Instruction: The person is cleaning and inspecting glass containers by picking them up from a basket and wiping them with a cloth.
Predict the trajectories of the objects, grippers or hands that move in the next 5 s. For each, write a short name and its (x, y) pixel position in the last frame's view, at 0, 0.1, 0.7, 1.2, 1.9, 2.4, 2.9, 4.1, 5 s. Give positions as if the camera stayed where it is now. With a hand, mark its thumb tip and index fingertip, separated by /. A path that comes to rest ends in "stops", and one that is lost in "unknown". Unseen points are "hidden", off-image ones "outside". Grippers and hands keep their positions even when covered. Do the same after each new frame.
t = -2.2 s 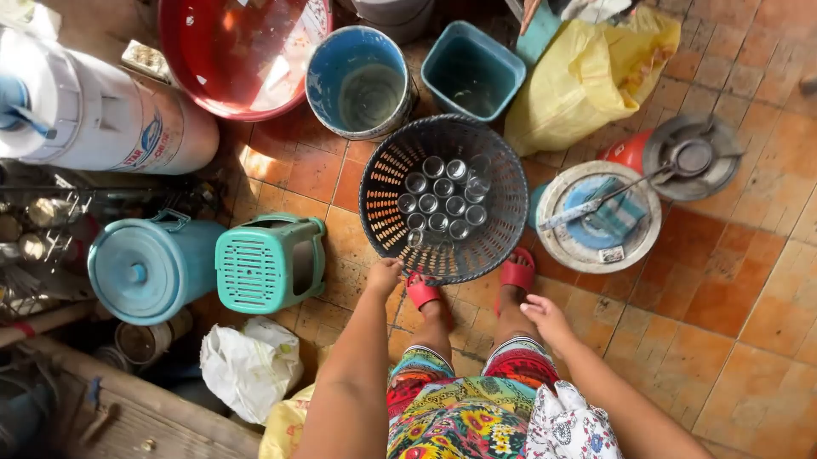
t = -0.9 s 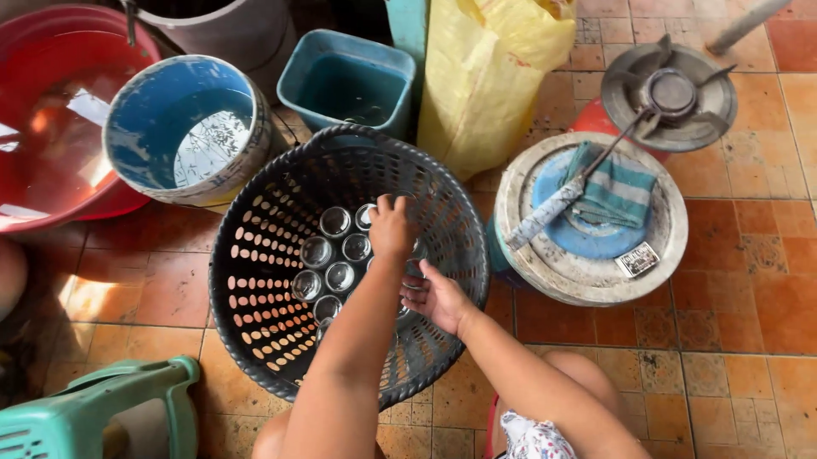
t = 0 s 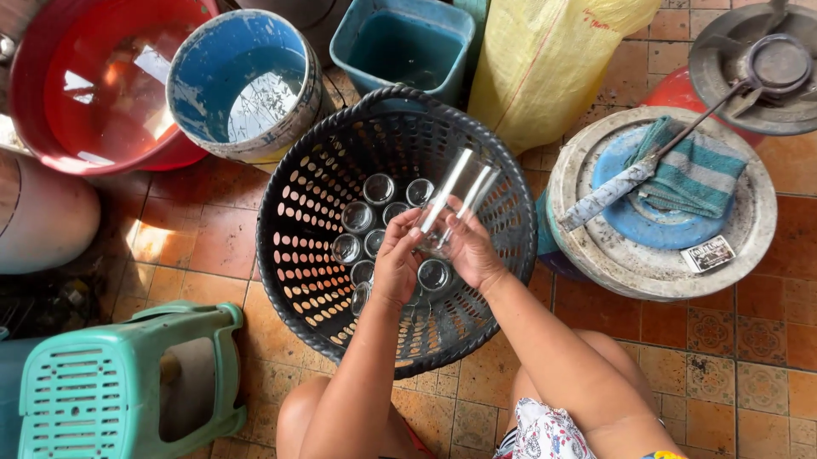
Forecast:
clear tall glass: (457, 198) (459, 199) (466, 212) (483, 212) (455, 214) (425, 204) hidden hidden hidden
clear tall glass: (363, 301) (361, 298) (354, 276) (344, 249) (380, 202) (356, 181) (206, 56) hidden hidden
left hand: (417, 231)/(416, 211) (412, 225)/(421, 215) (390, 328)/(385, 295) (324, 262)/(322, 237) (366, 232)/(385, 197) (323, 211)/(368, 183) unknown
right hand: (445, 213)/(446, 195) (454, 209)/(452, 196) (497, 208)/(445, 209) (522, 215)/(454, 197) (494, 210)/(427, 205) (450, 213)/(422, 199) unknown

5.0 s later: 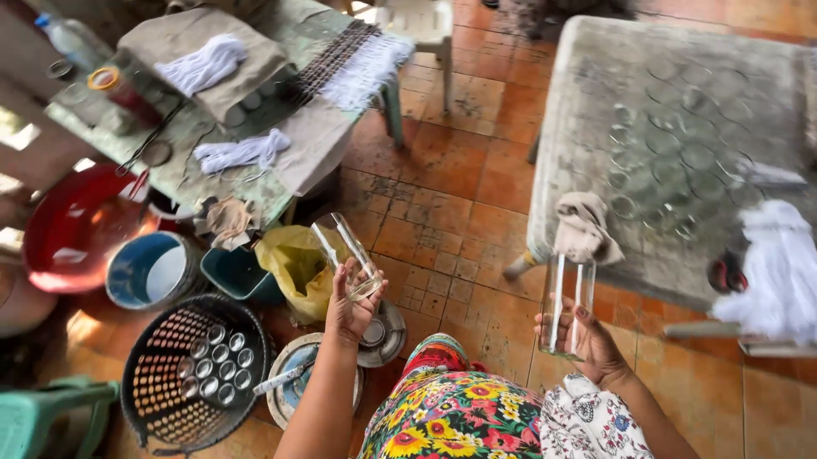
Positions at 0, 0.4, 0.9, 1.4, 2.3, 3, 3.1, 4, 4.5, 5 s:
clear tall glass: (567, 306) (507, 196) (456, 106) (416, 52) (338, 72) (315, 119) (312, 124) (291, 174) (263, 135) (291, 135)
clear tall glass: (347, 256) (328, 202) (308, 154) (287, 107) (300, 106) stops
beige and black patchwork cloth: (231, 222) (231, 222) (231, 222) (231, 222) (232, 216) (184, 224) (197, 244) (245, 165) (282, 181) (268, 152)
left hand: (342, 267)/(354, 258) (325, 212)/(334, 210) (317, 158)/(313, 163) (312, 111)/(284, 120) (264, 207)/(240, 211) (173, 242)/(170, 230) (199, 255)/(201, 248) (260, 154)/(239, 162) (259, 183)/(262, 181) (255, 137)/(270, 127)
right hand: (577, 310)/(549, 297) (515, 191)/(492, 192) (460, 96)/(443, 112) (417, 41)/(409, 62) (340, 60)/(333, 79) (316, 102)/(307, 126) (313, 106)/(304, 132) (259, 150)/(263, 169) (268, 168)/(246, 126) (291, 164)/(260, 115)

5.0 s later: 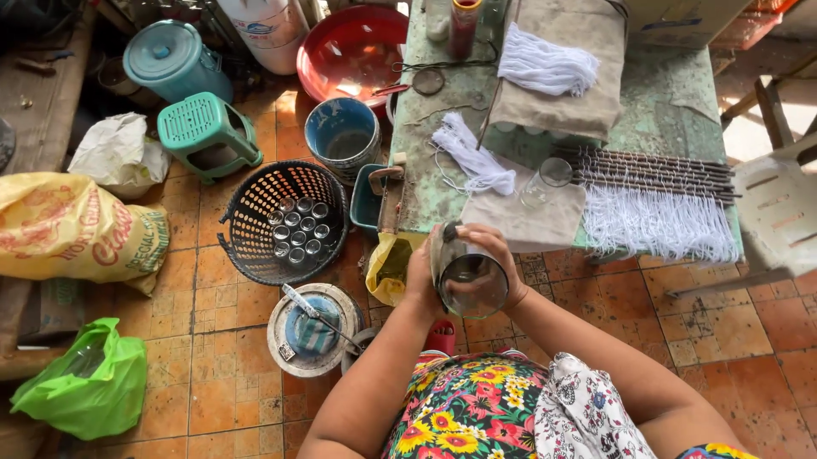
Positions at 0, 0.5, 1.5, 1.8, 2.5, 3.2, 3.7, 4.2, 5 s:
clear tall glass: (470, 275) (543, 233) (590, 273) (613, 288) (643, 233) (708, 53) (661, 32) (667, 23) (667, 23)
beige and black patchwork cloth: (443, 249) (475, 229) (594, 252) (645, 253) (550, 162) (531, 121) (552, 105) (572, 91) (498, 182)
left hand: (451, 228)/(473, 233) (436, 200)/(447, 228) (592, 231)/(588, 219) (637, 238)/(612, 213) (514, 162)/(509, 173) (488, 138)/(493, 144) unknown
right hand: (440, 287)/(471, 232) (552, 248)/(534, 225) (571, 290)/(587, 251) (587, 296)/(635, 251) (668, 242)/(617, 225) (679, 75)/(704, 54) (635, 49)/(663, 37) (647, 55)/(696, 34) (548, 199)/(582, 157)

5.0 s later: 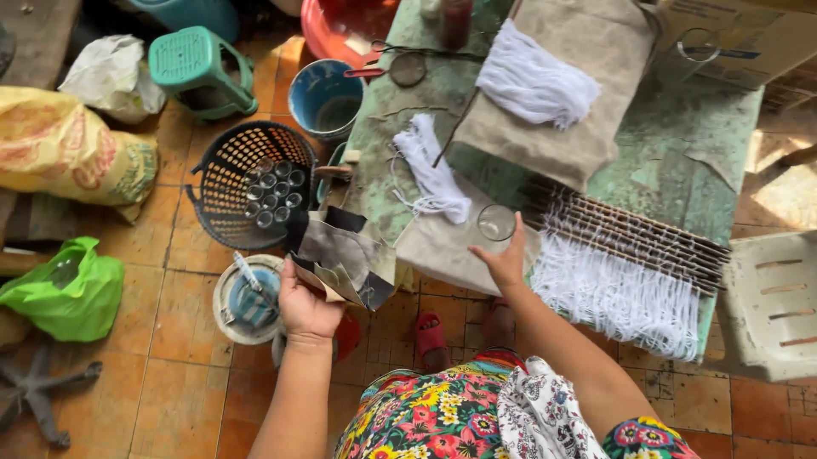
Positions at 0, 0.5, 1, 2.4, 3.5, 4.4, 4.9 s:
clear tall glass: (493, 228) (439, 280) (311, 355) (381, 268) (378, 306) (720, 230) (737, 121)
beige and black patchwork cloth: (341, 258) (333, 292) (366, 266) (372, 286) (402, 282) (425, 272) (446, 282)
left hand: (292, 258)/(316, 243) (269, 311)/(293, 295) (321, 292)/(338, 283) (318, 339)/(320, 312) (323, 293)/(365, 293) (467, 239)/(461, 240) (497, 235)/(469, 245)
right hand: (470, 249)/(521, 211) (409, 308)/(442, 255) (295, 387)/(283, 323) (395, 235)/(368, 263) (338, 360)/(385, 278) (695, 228)/(747, 216) (722, 118)/(761, 106)

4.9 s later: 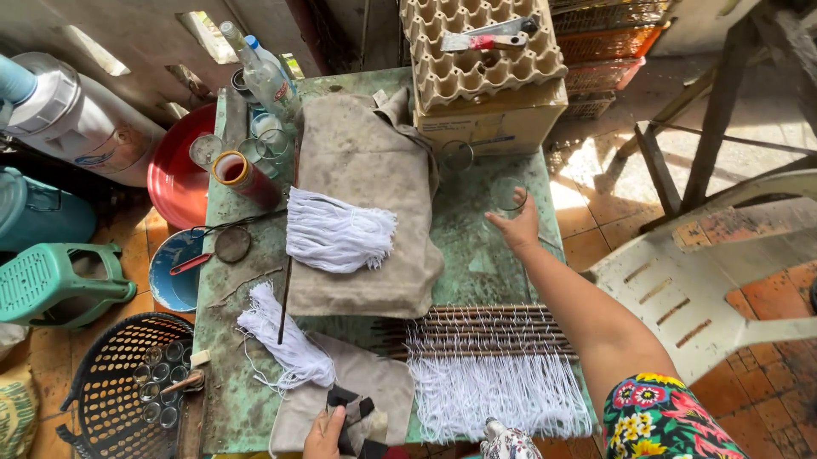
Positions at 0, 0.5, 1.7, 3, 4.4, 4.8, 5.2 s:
clear tall glass: (506, 204) (495, 162) hidden hidden hidden hidden hidden
beige and black patchwork cloth: (354, 422) (352, 431) (380, 325) (380, 325) hidden hidden hidden
left hand: (338, 404)/(327, 412) (343, 407)/(325, 409) outside outside outside outside (60, 454)/(71, 440)
right hand: (488, 212)/(514, 189) (476, 173)/(509, 152) outside outside outside outside outside

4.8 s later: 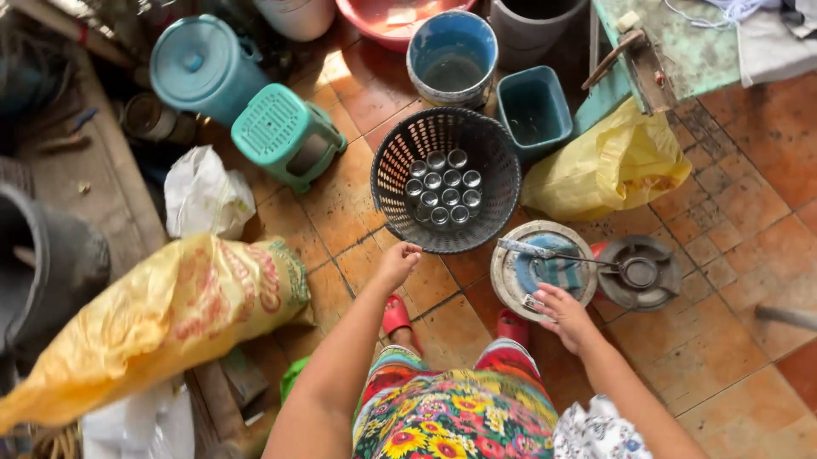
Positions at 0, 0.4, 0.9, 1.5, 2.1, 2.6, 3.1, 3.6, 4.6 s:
clear tall glass: (439, 215) (439, 215) (434, 213) (427, 210) (428, 193) (457, 215) (457, 218) (449, 223) (661, 410)
clear tall glass: (429, 200) (429, 200) (429, 200) (429, 200) (429, 200) (429, 200) (416, 196) (418, 193) (583, 295)
left hand: (418, 254)/(420, 248) (431, 227)/(429, 219) (441, 205)/(440, 195) (435, 218)/(435, 204) (413, 197)/(411, 189) (424, 205)/(420, 190) (420, 200)/(421, 195) (406, 187)/(402, 187) (541, 301)/(553, 268)
right hand: (534, 290)/(538, 281) (452, 252)/(454, 249) (465, 208)/(460, 209) (457, 213)/(456, 212) (436, 215)/(437, 210) (468, 214)/(456, 207) (473, 221)/(455, 204) (463, 221)/(443, 211) (696, 432)/(651, 383)

